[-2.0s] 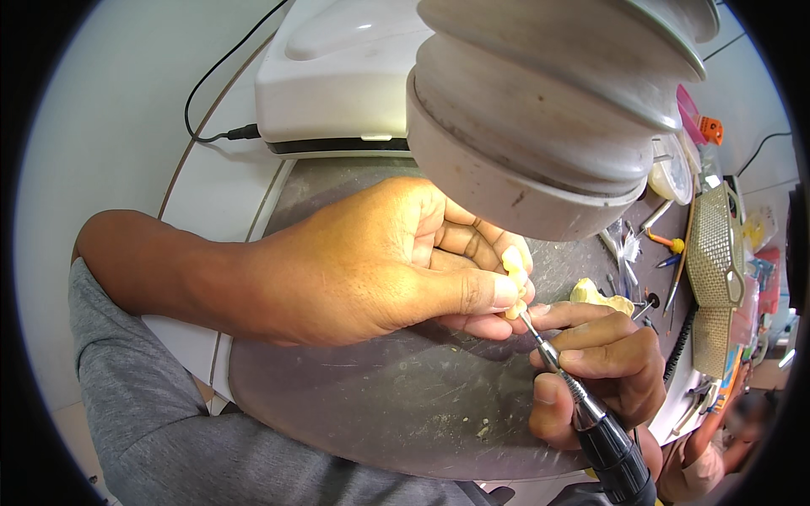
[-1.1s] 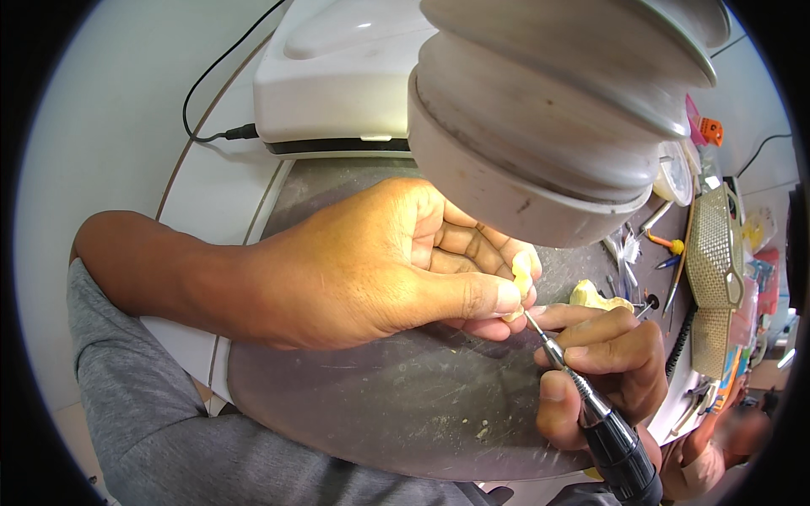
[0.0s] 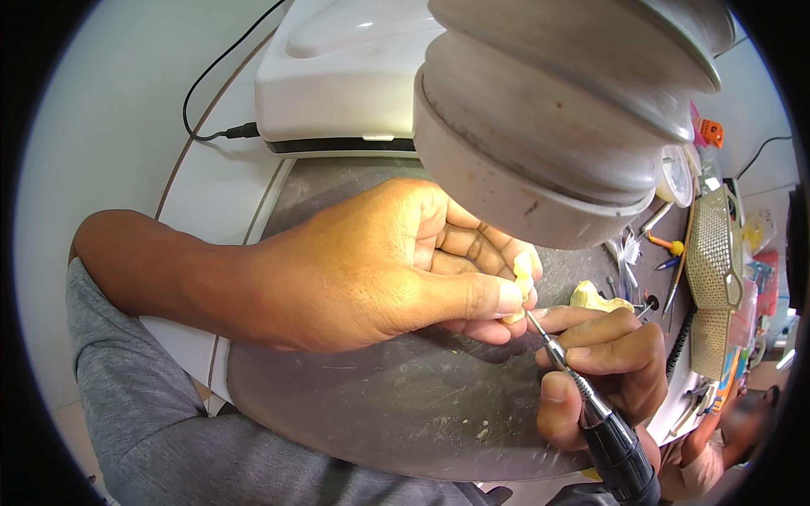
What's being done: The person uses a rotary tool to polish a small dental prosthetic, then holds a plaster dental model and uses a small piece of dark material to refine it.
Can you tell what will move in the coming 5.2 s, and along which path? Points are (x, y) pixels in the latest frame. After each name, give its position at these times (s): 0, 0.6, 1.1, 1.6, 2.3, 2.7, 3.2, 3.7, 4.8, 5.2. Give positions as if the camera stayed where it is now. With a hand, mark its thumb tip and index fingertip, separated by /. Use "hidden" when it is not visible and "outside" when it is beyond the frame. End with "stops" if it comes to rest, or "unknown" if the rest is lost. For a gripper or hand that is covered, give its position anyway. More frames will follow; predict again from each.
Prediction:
black and silver rotary tool: (602, 423) (602, 424) (604, 423) (601, 423) (599, 423) (600, 421) (595, 423) (594, 422) (586, 425) (595, 423)
left hand: (516, 296)/(527, 279) (519, 300)/(529, 282) (520, 303)/(534, 284) (519, 307)/(534, 284) stops
right hand: (518, 388)/(573, 355) (521, 387)/(571, 356) (531, 391)/(576, 356) (531, 394)/(571, 357) (527, 394)/(567, 357) (528, 397)/(569, 358) (512, 388)/(559, 362) stops

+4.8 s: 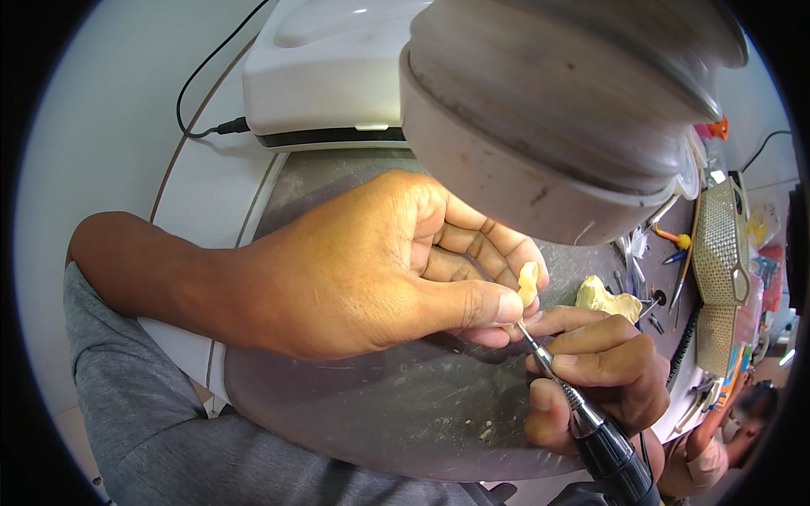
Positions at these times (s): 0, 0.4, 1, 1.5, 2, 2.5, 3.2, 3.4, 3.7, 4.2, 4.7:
small ivory dental prosthetic: (526, 295) (530, 294) (528, 296) (533, 303) stops
black and silver rotary tool: (594, 430) (603, 428) (598, 430) (613, 426) stops
right hand: (510, 393)/(562, 366) (517, 392)/(568, 365) (516, 389)/(567, 365) (532, 398)/(577, 364) stops

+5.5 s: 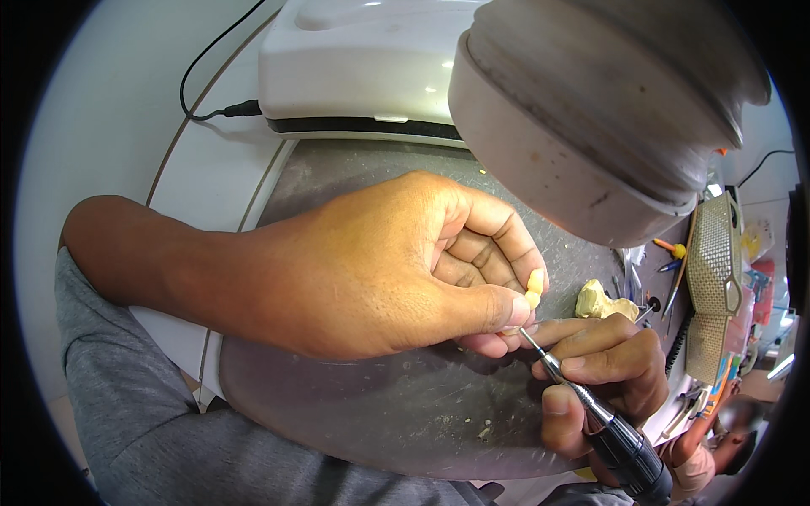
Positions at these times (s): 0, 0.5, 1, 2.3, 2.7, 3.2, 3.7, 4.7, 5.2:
left hand: (522, 316)/(528, 300) (524, 320)/(527, 300) (528, 307)/(535, 285) (522, 305)/(529, 290) (526, 302)/(524, 316) (529, 301)/(526, 291) (528, 305)/(522, 297) (527, 301)/(526, 287) (530, 301)/(520, 296)

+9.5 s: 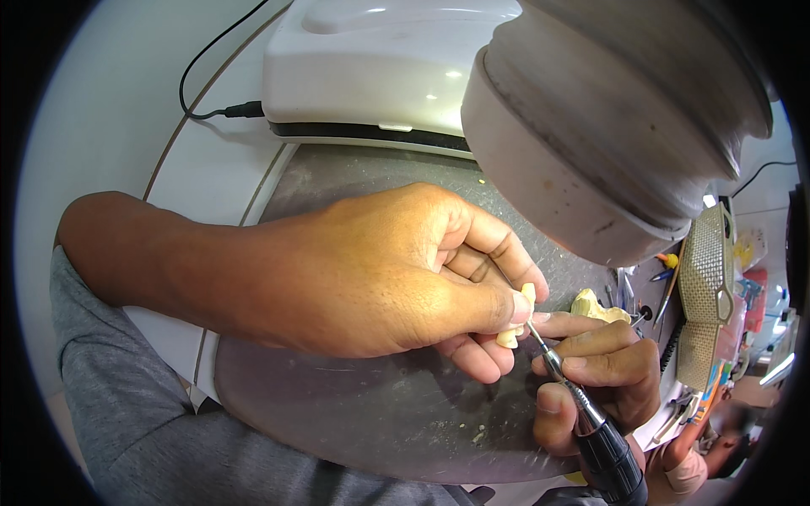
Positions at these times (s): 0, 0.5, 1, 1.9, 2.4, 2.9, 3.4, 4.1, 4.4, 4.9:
left hand: (536, 305)/(532, 302) (535, 306)/(527, 304) (530, 308)/(521, 309) (525, 303)/(524, 301) (523, 304)/(523, 299) (526, 325)/(534, 314) (528, 323)/(537, 311) (532, 332)/(533, 324) stops

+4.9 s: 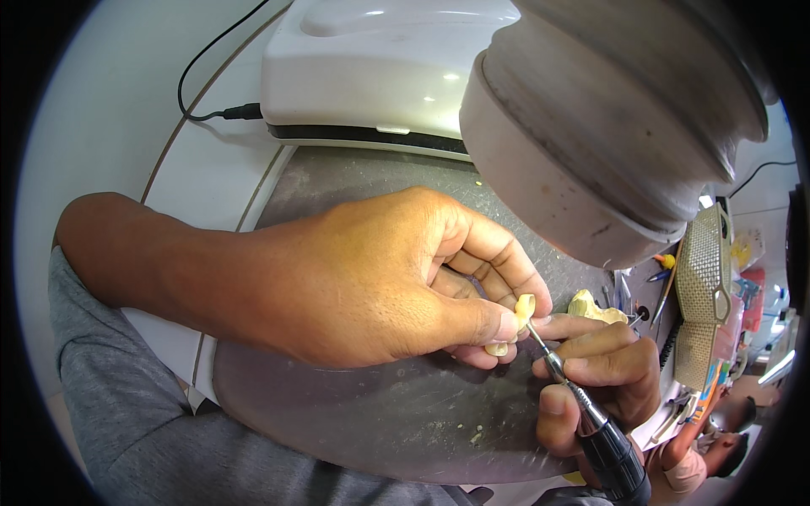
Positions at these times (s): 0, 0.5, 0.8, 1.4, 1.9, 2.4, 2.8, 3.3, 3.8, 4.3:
left hand: (531, 334)/(528, 327) (525, 330)/(524, 325) (520, 317)/(526, 313) (521, 319)/(532, 306) (517, 321)/(527, 308) stops

